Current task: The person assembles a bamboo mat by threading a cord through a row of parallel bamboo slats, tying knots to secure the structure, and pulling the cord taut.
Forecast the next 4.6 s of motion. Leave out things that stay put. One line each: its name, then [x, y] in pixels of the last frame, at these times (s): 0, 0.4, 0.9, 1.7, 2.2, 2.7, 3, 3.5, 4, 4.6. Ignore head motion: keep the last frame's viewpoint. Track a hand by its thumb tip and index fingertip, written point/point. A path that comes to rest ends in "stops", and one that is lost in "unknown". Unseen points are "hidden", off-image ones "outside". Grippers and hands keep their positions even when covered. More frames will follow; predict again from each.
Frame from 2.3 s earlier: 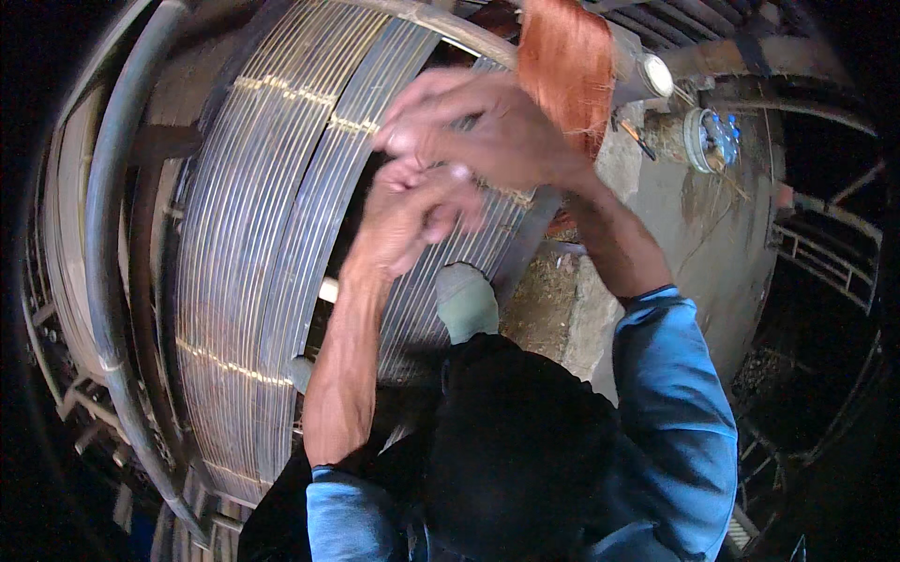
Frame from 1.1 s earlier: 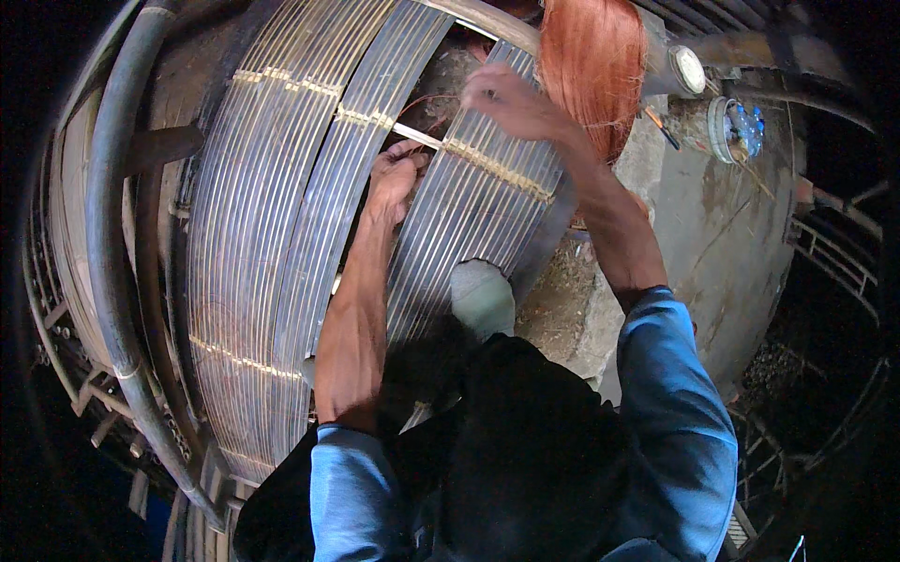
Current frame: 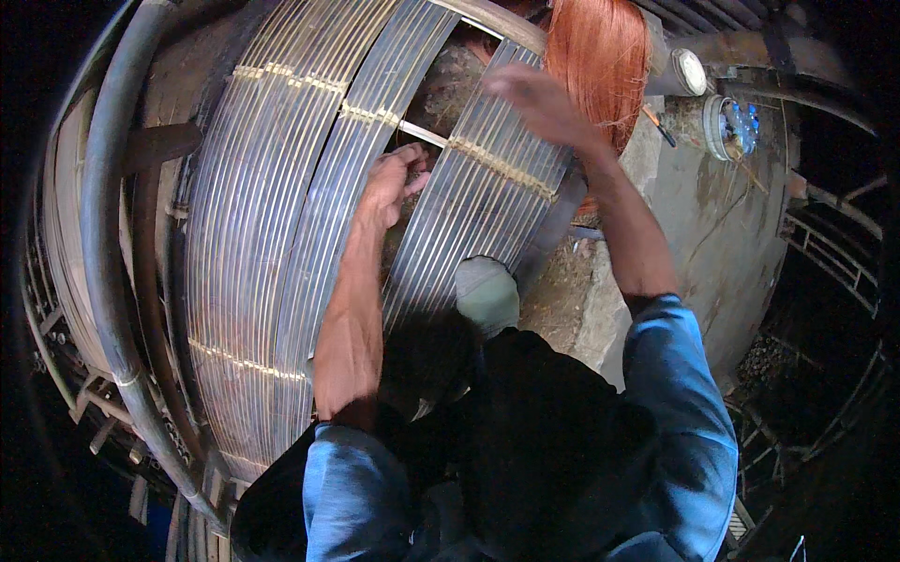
thin orange cord: [439, 110] [638, 195] [615, 208] [709, 244] [466, 154] [663, 209] [475, 154] [473, 160] [465, 146] hidden
left hand: [413, 150]/[424, 149] [412, 149]/[420, 149] [406, 141]/[416, 139] [408, 149]/[420, 151] [416, 149]/[427, 142] [429, 149]/[441, 149] [434, 149]/[447, 151] [430, 170]/[427, 190] [433, 167]/[430, 184] [298, 248]/[293, 241]
right hand: [497, 92]/[489, 88] [854, 258]/[849, 236] [787, 272]/[795, 262] [748, 223]/[742, 216] [495, 155]/[508, 127] [688, 186]/[689, 178] [525, 166]/[546, 132] [488, 175]/[490, 177] [491, 135]/[480, 152] [419, 258]/[414, 243]

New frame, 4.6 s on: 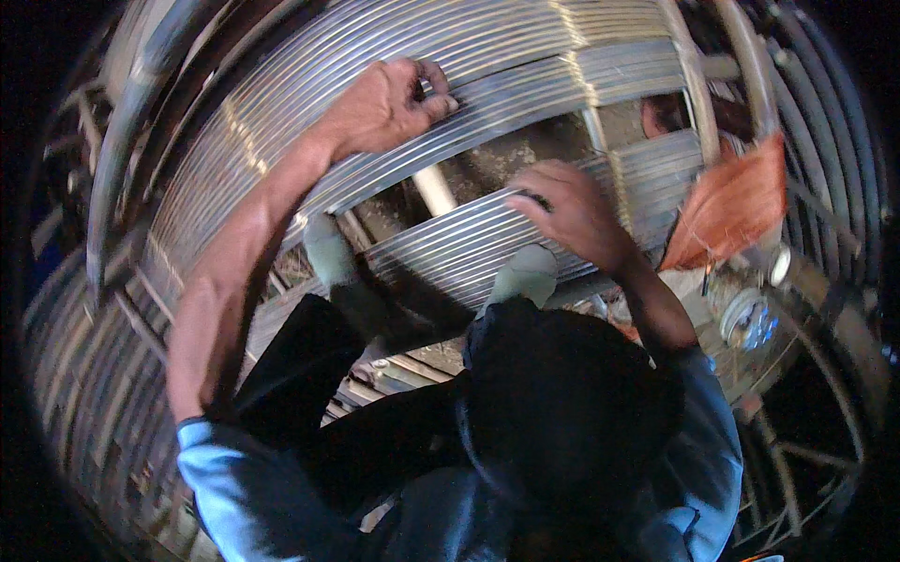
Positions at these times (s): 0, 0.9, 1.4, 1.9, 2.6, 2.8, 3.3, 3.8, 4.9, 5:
thin orange cord: hidden [372, 271] [359, 308] [372, 328] [380, 215] [380, 226] [352, 281] [339, 317] [358, 317] [356, 317]
left hand: [442, 109]/[434, 100] [375, 284]/[373, 274] [358, 337]/[366, 347] [368, 344]/[374, 347] [338, 258]/[333, 261] [374, 229]/[372, 231] [374, 271]/[359, 237] [331, 331]/[339, 333] [349, 330]/[350, 351] [347, 331]/[344, 352]
right hand: [518, 211]/[522, 196] [384, 268]/[380, 263] [376, 298]/[359, 281] [374, 332]/[372, 322] [405, 235]/[398, 217] [395, 228]/[388, 217] [378, 317]/[394, 314] [377, 222]/[386, 207] [353, 315]/[360, 297] [357, 319]/[370, 304]

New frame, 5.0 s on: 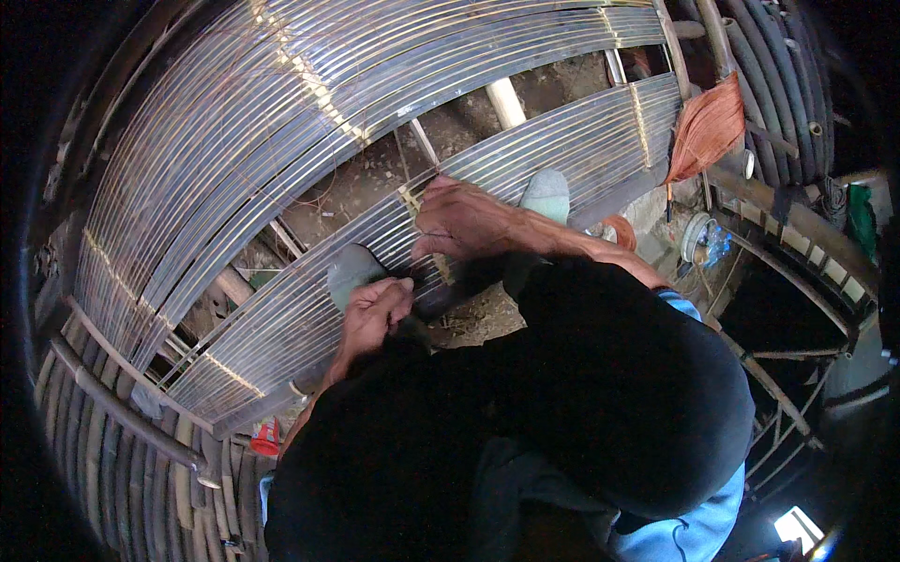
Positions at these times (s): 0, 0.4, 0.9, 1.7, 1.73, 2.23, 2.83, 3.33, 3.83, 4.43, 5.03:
thin orange cord: [416, 260] [434, 211] [519, 184] hidden hidden hidden hidden hidden hidden hidden hidden
thin orange cord: hidden hidden [253, 243] [227, 293] [229, 307] [260, 406] [295, 289] [325, 178] [316, 196] [298, 278] [305, 231]
left hand: [405, 281]/[404, 312] [303, 271]/[334, 264] [235, 244]/[238, 262] [206, 316]/[225, 316] [205, 329]/[224, 327] [226, 445]/[238, 439] [267, 347]/[241, 350] [298, 288]/[287, 289] [262, 375]/[273, 375] [269, 350]/[273, 349] [283, 238]/[284, 229]
right hand: [422, 259]/[431, 239] [440, 268]/[439, 253] [547, 187]/[544, 191] [342, 239]/[282, 241] [352, 235]/[302, 237] [277, 8]/outside [326, 235]/[328, 224] [339, 167]/[344, 146] [331, 209]/[337, 195] [315, 243]/[309, 229] [316, 223]/[313, 213]

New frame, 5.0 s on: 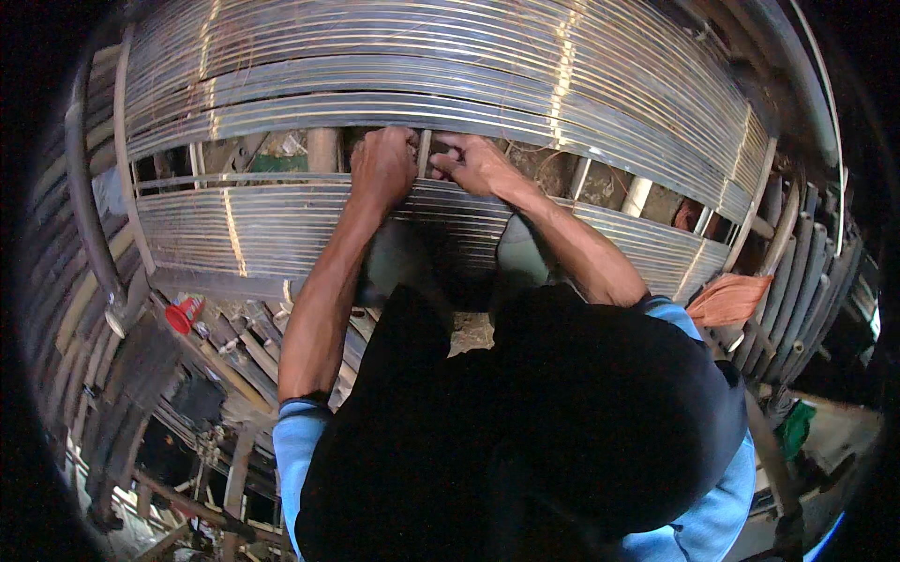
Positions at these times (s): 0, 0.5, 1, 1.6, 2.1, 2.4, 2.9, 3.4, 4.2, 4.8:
thin orange cord: [425, 157] [427, 158] [417, 181] [389, 222] [384, 261] [369, 255] hidden hidden hidden hidden
thin orange cord: hidden hidden hidden hidden hidden hidden hidden [233, 66] [233, 88] [233, 95]
left hand: [406, 146]/[410, 139] [392, 175]/[393, 147] [390, 207]/[370, 172] [318, 276]/[306, 260] [336, 292]/[327, 287] [318, 301]/[314, 292] [233, 312]/[227, 306] [173, 189]/[163, 182] [178, 175]/[163, 174] [181, 180]/[162, 185]
right hand: [441, 159]/[437, 148] [454, 162]/[448, 157] [454, 154]/[447, 140] [439, 175]/[438, 169] [409, 257]/[409, 242] [384, 259]/[385, 254] [439, 343]/[427, 335] [442, 255]/[427, 222] [232, 178]/[258, 162] [226, 197]/[236, 182]

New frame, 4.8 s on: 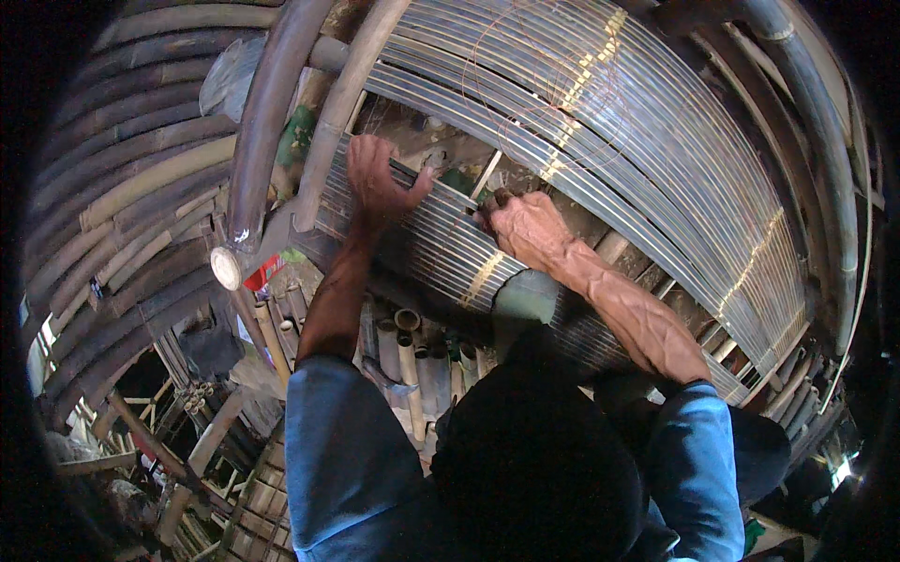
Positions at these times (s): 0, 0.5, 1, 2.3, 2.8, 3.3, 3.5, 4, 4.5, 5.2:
thin orange cord: [513, 119] [514, 187] [518, 166] [479, 167] [469, 192] [452, 217] [452, 225] [443, 197] [514, 131] [526, 172]
left hand: [425, 167]/[396, 153] [417, 154]/[402, 146] [435, 215]/[425, 198] [474, 165]/[474, 166] [468, 211]/[473, 155] [380, 301]/[385, 283] [358, 342]/[363, 333] [265, 259]/[276, 282] [445, 207]/[434, 182] [473, 188]/[476, 184]
right hand: [482, 225]/[493, 214] [524, 219]/[538, 237] [524, 209]/[519, 222] [490, 180]/[485, 167] [489, 206]/[485, 202] [497, 186]/[496, 174] [491, 184]/[487, 178] [566, 174]/[574, 165] [543, 174]/[543, 163] [584, 184]/[589, 181]

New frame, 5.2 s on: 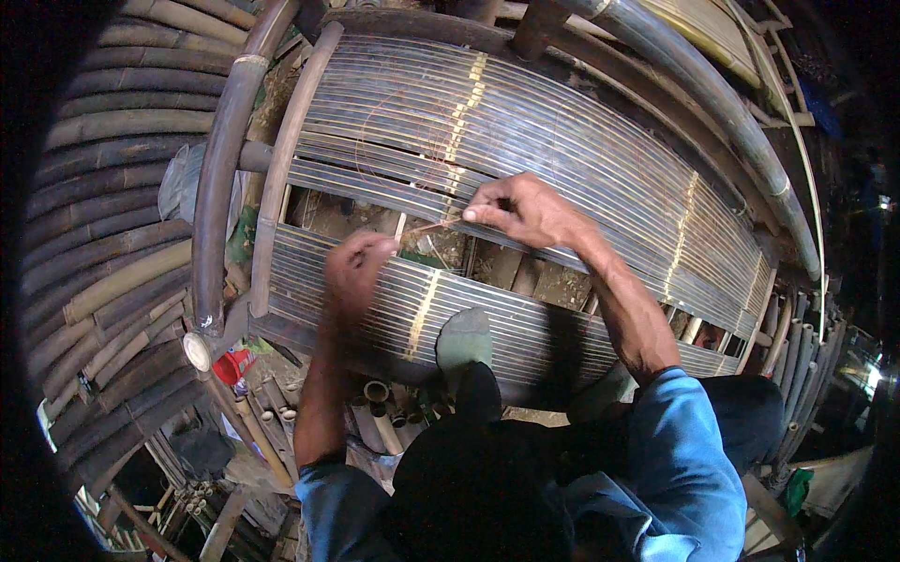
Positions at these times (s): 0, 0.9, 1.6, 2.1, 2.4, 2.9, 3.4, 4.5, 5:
thin orange cord: [433, 225] [401, 241] [489, 198] [438, 242] [447, 233] [449, 231] [455, 219] [481, 261] [471, 256]
left hand: [382, 248]/[386, 246] [343, 283]/[339, 273] [338, 384]/[338, 388] [432, 216]/[434, 215] [447, 213]/[451, 211] [446, 220]/[447, 214] [453, 208]/[449, 200] [484, 240]/[481, 237] [459, 246]/[461, 243]
right hand: [469, 217]/[478, 214] [434, 233]/[436, 246] [510, 160]/[496, 169] [445, 230]/[454, 250] [446, 249]/[458, 262] [455, 238]/[450, 232] [466, 221]/[468, 225] [482, 262]/[496, 272] [482, 253]/[491, 250]

